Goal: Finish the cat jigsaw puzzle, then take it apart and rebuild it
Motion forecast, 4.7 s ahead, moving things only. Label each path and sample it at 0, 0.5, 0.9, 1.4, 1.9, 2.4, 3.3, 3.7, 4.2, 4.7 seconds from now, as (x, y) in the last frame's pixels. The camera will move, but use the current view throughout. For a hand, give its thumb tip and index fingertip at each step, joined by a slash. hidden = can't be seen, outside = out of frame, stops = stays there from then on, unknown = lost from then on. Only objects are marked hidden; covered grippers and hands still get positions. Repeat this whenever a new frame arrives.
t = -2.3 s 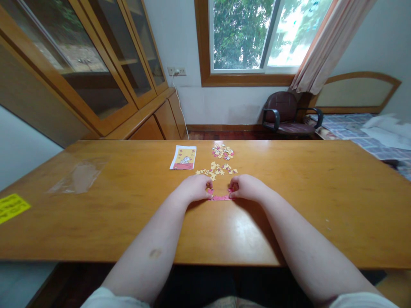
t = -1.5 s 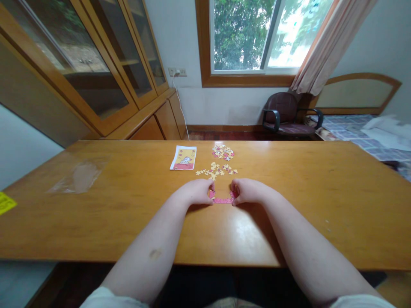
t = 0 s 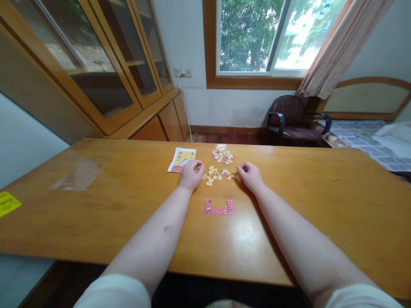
left hand: (201, 166)/(202, 168) (206, 169)/(208, 170) (206, 170)/(209, 170) (205, 170)/(209, 169) (213, 176)/(214, 169) (219, 183)/(220, 171) (213, 177)/(211, 167) (220, 185)/(222, 172) (220, 185)/(223, 174) (222, 187)/(225, 177)
right hand: (237, 168)/(240, 172) (236, 173)/(234, 172) (238, 172)/(234, 171) (239, 173)/(234, 171) (239, 173)/(231, 172) (230, 180)/(221, 177) (239, 168)/(235, 172) (237, 169)/(232, 174) (233, 170)/(229, 171) (229, 175)/(225, 172)

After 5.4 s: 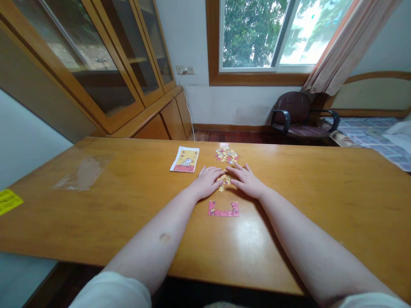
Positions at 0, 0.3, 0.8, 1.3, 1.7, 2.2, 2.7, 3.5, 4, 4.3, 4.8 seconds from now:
yellow puzzle piece: hidden hidden hidden hidden hidden hidden hidden (231, 176) (232, 177) (241, 171) (239, 174)
left hand: (223, 181)/(226, 173) (223, 181)/(225, 172) (218, 178)/(220, 171) (208, 175)/(216, 168) (208, 174)/(217, 170) (195, 165)/(202, 159) (202, 169)/(209, 169) stops
right hand: (229, 180)/(225, 169) (230, 178)/(227, 173) (234, 172)/(230, 169) (234, 171)/(231, 173) (235, 171)/(233, 176) (231, 181)/(229, 178) (234, 178)/(231, 177) (233, 179)/(230, 175) (234, 181)/(233, 179) (243, 172)/(242, 170) (242, 173)/(239, 174)

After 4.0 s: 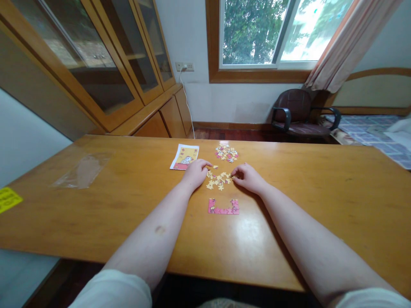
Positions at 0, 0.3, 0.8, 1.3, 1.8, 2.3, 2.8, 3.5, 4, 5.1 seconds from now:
yellow puzzle piece: (232, 175) (241, 169) (239, 172) (237, 174) (236, 174) (238, 173) (238, 169) (236, 170) hidden (236, 167)
left hand: (204, 168)/(212, 167) (204, 168)/(211, 167) (205, 168)/(212, 167) (205, 168)/(212, 168) (205, 168)/(212, 167) (207, 168)/(213, 169) (208, 169)/(214, 169) (213, 173)/(218, 169) (214, 174)/(218, 168) (201, 163)/(207, 162)
right hand: (234, 179)/(233, 177) (243, 170)/(243, 168) (242, 171)/(239, 172) (236, 174)/(240, 178) (237, 175)/(243, 175) (243, 172)/(240, 175) (240, 169)/(241, 170) (238, 171)/(235, 171) (234, 173)/(234, 170) (241, 166)/(238, 174)

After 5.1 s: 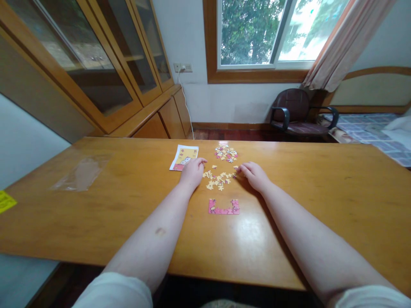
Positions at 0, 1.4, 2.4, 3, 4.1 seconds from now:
left hand: (201, 164)/(207, 162) (220, 180)/(223, 180) (223, 184)/(224, 183) (228, 176)/(227, 174) (234, 172)/(232, 171)

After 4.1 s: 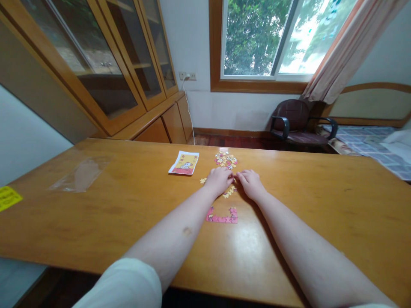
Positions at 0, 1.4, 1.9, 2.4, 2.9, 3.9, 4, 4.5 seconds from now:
yellow puzzle piece: (234, 175) (234, 178) (234, 178) (234, 177) (232, 179) (225, 177) stops
left hand: (233, 179)/(232, 178) (232, 179)/(232, 178) (232, 179)/(232, 178) (232, 179)/(232, 178) (229, 178)/(232, 179) (206, 173)/(212, 173) (206, 175)/(212, 173) (210, 179)/(217, 176)
right hand: (237, 173)/(234, 180) (237, 173)/(236, 183) (236, 174)/(235, 182) (237, 174)/(235, 181) (236, 174)/(235, 181) (235, 175)/(232, 180) (234, 176)/(231, 181) (227, 186)/(223, 180)

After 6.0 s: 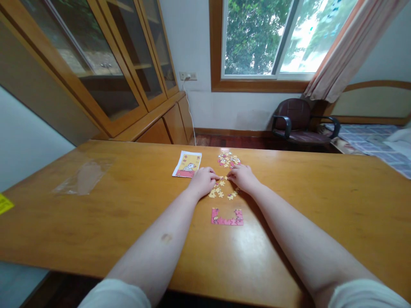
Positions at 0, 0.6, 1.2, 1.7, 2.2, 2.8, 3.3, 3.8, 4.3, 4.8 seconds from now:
left hand: (214, 179)/(221, 179) (214, 179)/(221, 179) (214, 179)/(220, 179) (214, 179)/(221, 177) (211, 177)/(218, 175) (213, 172)/(212, 175) (216, 175)/(219, 176) (209, 172)/(214, 171) (204, 171)/(208, 171) (208, 174)/(212, 173)
right hand: (227, 177)/(228, 178) (226, 179)/(227, 178) (225, 178)/(226, 179) (230, 173)/(228, 174) (234, 167)/(232, 168) (239, 189)/(235, 186) (231, 190)/(235, 190) (234, 190)/(232, 188) (235, 187)/(233, 187) (239, 180)/(236, 178)

